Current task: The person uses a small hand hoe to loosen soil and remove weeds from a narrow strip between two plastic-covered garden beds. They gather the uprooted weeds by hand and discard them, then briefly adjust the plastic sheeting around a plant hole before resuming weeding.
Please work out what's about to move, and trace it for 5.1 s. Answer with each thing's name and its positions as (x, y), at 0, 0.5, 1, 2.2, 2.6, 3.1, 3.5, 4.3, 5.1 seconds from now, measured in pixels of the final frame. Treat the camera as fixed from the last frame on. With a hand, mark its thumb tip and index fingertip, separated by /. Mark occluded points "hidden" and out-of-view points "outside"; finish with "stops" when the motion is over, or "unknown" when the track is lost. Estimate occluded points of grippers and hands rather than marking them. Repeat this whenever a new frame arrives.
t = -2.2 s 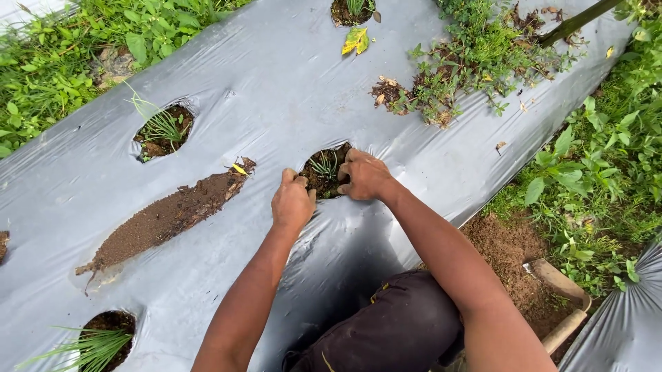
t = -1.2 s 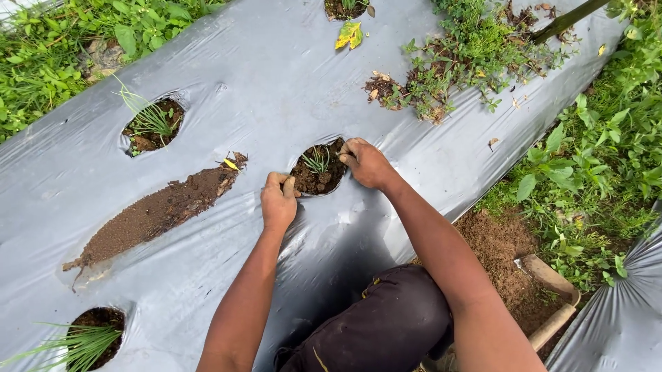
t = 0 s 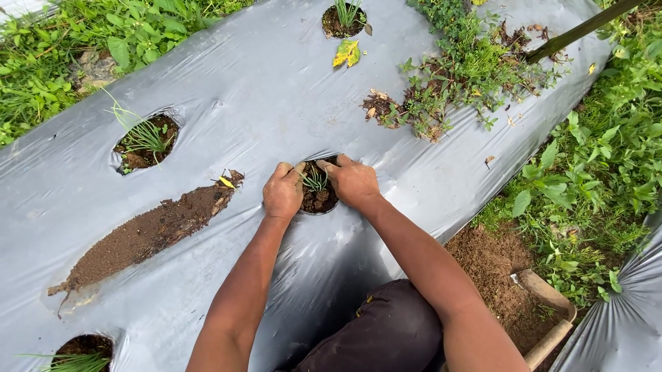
left hand: (300, 175)/(305, 168) (312, 160)/(319, 153) (303, 174)/(299, 173) (285, 203)/(284, 204) (288, 188)/(283, 187) (294, 184)/(290, 184) (294, 198)/(292, 196) stops
right hand: (331, 174)/(322, 166) (333, 167)/(329, 150) (332, 169)/(330, 155) (335, 174)/(335, 168) (334, 177)/(332, 170) (335, 176)/(333, 170) (333, 176)/(335, 172) (317, 205)/(331, 190) (326, 202)/(334, 194)

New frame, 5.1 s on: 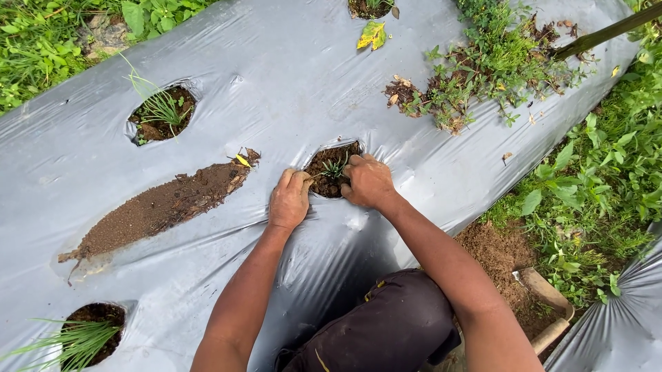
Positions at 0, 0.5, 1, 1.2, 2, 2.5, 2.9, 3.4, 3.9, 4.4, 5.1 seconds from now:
right hand: (342, 189)/(350, 181) (350, 181)/(347, 180) (346, 188)/(346, 182) (359, 165)/(360, 156) (349, 157)/(355, 147) (352, 156)/(349, 145) (356, 151)/(355, 156) (346, 171)/(353, 169) (346, 175)/(354, 174) (337, 165)/(328, 168) (350, 165)/(327, 162)

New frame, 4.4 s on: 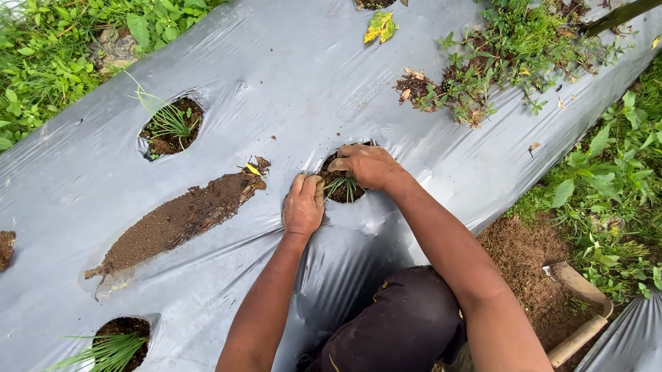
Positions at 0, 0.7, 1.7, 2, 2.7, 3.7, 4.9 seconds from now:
right hand: (349, 169)/(339, 173) (362, 168)/(338, 166) (357, 167)/(348, 160) (363, 177)/(365, 168) (362, 192)/(352, 190) (341, 199)/(348, 200) (394, 204)/(395, 198)

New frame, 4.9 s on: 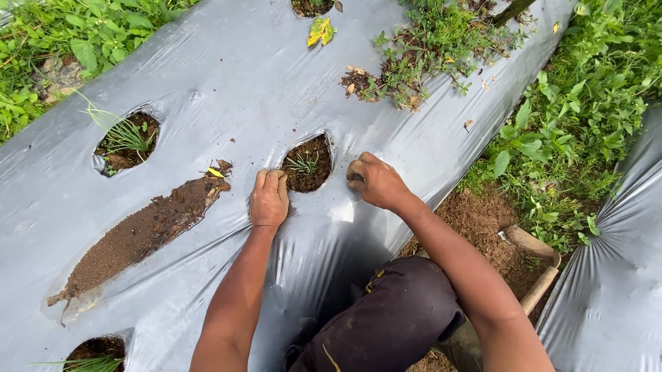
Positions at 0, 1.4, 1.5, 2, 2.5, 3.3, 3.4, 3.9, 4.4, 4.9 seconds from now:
small hand hoe with wooden handle: (547, 272) (547, 272) (547, 272) (547, 272) (547, 272) (544, 266) (558, 263) (542, 271) stops
left hand: (285, 178)/(282, 176) outside outside (334, 316)/(329, 302) (571, 287)/(567, 291) (550, 252)/(545, 249) (565, 247)/(564, 242) (593, 246)/(605, 226) (576, 234)/(568, 235) (605, 234)/(611, 213)
right hand: (351, 185)/(351, 180) (361, 280)/(354, 271) (369, 283)/(363, 272) (457, 257)/(442, 246) (493, 282)/(493, 275) (510, 280)/(520, 290) (525, 275)/(529, 284) (516, 279)/(510, 291) stops

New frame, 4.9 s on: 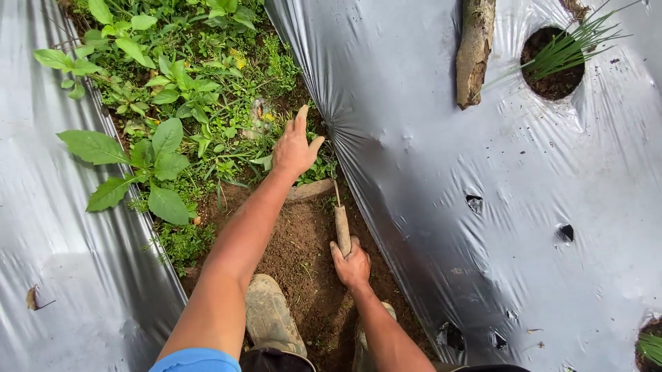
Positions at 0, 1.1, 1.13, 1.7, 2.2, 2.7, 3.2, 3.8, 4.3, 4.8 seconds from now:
small hand hoe with wooden handle: (339, 210) (338, 211) (338, 210) (345, 235) (345, 234) (348, 255) (345, 216) (332, 187) (340, 186) (363, 238)
left hand: (323, 139)/(304, 109) (315, 170)/(318, 162) (311, 171)/(314, 162) (343, 184)/(322, 163) (305, 184)/(308, 176) (298, 189)/(315, 178) (304, 198)/(302, 194) (310, 217)/(298, 194) (308, 208)/(303, 182) (308, 204)/(319, 199)
right hand: (330, 245)/(343, 249) (328, 246)/(342, 249) (329, 246)/(342, 249) (326, 269)/(338, 264) (331, 265)/(339, 257) (327, 285)/(333, 286) (329, 247)/(343, 247) (324, 216)/(339, 214) (330, 220)/(346, 217) (347, 264)/(364, 264)

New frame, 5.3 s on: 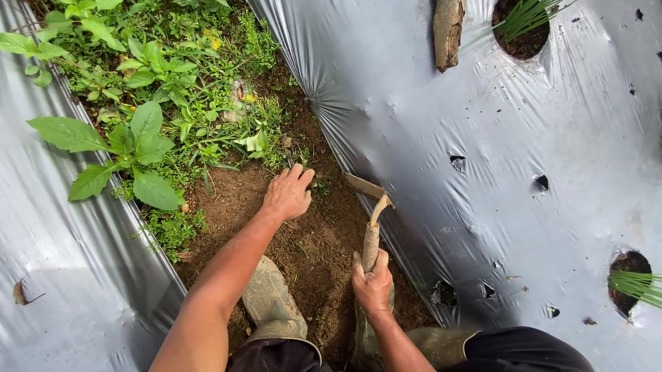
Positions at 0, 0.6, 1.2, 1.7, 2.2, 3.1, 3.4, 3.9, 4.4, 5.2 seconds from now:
small hand hoe with wooden handle: (372, 227) (367, 227) (362, 238) (331, 155) (291, 133) (287, 125) (287, 135) (285, 131) (293, 147) (308, 160)
clump of small green weeds: (264, 134) (264, 134) (264, 134) (264, 134) (265, 147) (269, 161) (271, 164) (267, 160) (270, 161) (282, 175)
left hand: (307, 193)/(310, 176) (305, 177)/(294, 170) (307, 204)/(321, 179) (254, 194)/(256, 182) (246, 199)/(241, 179) (262, 186)/(269, 183) (259, 190)/(267, 184) (268, 185)/(278, 163) (278, 186)/(287, 165) (279, 193)/(277, 194)
right hand: (354, 256)/(370, 257) (347, 258)/(358, 262) (332, 262)/(350, 257) (307, 186)/(324, 198) (288, 166)/(297, 169) (291, 155)/(301, 160) (288, 169)/(300, 172) (292, 161)/(301, 165) (295, 180)/(305, 184) (306, 192)/(317, 198)

